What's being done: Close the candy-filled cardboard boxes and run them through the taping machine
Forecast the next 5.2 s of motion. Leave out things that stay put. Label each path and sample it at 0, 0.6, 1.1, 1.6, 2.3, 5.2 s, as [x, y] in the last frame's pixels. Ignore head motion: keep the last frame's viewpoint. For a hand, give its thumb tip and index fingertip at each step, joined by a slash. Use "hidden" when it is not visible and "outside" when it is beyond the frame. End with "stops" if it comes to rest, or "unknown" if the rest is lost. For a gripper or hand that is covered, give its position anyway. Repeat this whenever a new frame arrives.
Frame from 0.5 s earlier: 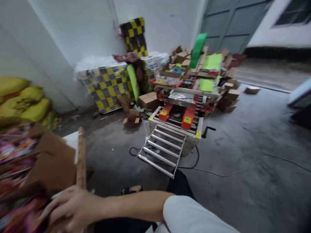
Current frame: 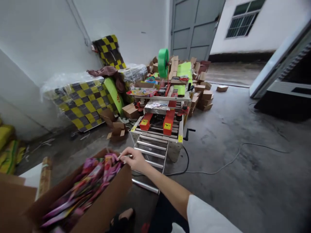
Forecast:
candy-filled cardboard box: [85, 193] [148, 149] [146, 154] [146, 154] [148, 157] hidden
right hand: [119, 158]/[120, 158] [158, 135]/[154, 133] [151, 142]/[155, 144] [150, 137]/[152, 136] [151, 144]/[154, 136] [161, 145]/[161, 148]

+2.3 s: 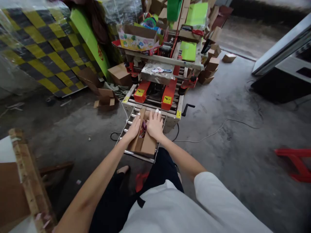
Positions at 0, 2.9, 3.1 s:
left hand: [141, 118]/[143, 117] [162, 140]/[160, 133] [128, 154]/[123, 138]
right hand: [149, 122]/[152, 112] [161, 123]/[159, 125] [168, 122]/[162, 121]

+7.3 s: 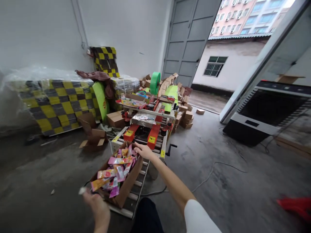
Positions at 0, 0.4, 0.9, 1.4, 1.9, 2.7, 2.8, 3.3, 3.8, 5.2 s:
candy-filled cardboard box: [116, 175] [117, 173] [119, 174] [126, 173] [124, 176] [128, 176] [128, 174] [129, 170] [136, 141] hidden
left hand: [104, 189]/[87, 181] [126, 172]/[129, 163] [124, 168]/[128, 162] [131, 170]/[128, 161] [116, 151]/[121, 158] [128, 161]/[127, 154] [128, 161]/[127, 153] [126, 160]/[125, 153] outside unknown
right hand: [134, 149]/[133, 143] [128, 158]/[127, 154] [125, 154]/[129, 156] [133, 155]/[136, 146] [128, 161]/[131, 150] [128, 160]/[131, 150] [127, 160]/[131, 150] [112, 199]/[121, 169] [122, 151]/[130, 138] unknown

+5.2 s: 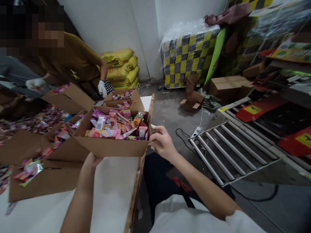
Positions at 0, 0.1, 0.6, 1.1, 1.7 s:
candy-filled cardboard box: [114, 131] [124, 130] [241, 143] [261, 147] [241, 143]
left hand: [101, 143]/[103, 142] [105, 142]/[106, 141] [204, 151]/[201, 147] [246, 152]/[239, 125] [256, 157]/[257, 139]
right hand: [150, 142]/[150, 143] [164, 143]/[164, 145] [289, 153]/[286, 142] outside [278, 143]/[271, 147]

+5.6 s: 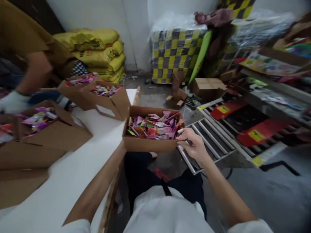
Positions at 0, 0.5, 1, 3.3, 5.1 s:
candy-filled cardboard box: [153, 129] [213, 142] [201, 139] hidden hidden
candy-filled cardboard box: [109, 98] [109, 98] [109, 98] [109, 98] [221, 143]
right hand: [178, 141]/[177, 142] [239, 143]/[244, 136] [214, 140]/[216, 142] unknown

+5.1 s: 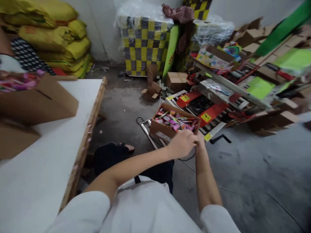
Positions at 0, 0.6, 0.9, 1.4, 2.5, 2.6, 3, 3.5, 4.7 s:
candy-filled cardboard box: [175, 126] [174, 121] [172, 122] [174, 121] [173, 126] [173, 125] [179, 116] [192, 103] hidden
candy-filled cardboard box: [34, 96] hidden hidden hidden hidden hidden hidden outside [170, 125]
left hand: [192, 141]/[192, 138] [166, 128]/[166, 123] [168, 122]/[164, 117] [170, 123]/[173, 121] [167, 121]/[165, 114] [168, 123]/[164, 116] [155, 118]/[157, 120] [52, 90]/[39, 88] [192, 136]/[200, 130]
right hand: [191, 128]/[187, 128] [179, 137]/[181, 132] [180, 129]/[184, 130] [177, 120]/[176, 118] [176, 126]/[174, 119] [179, 124]/[179, 116] [172, 128]/[177, 117] [155, 128]/[158, 121] [193, 126]/[191, 128]

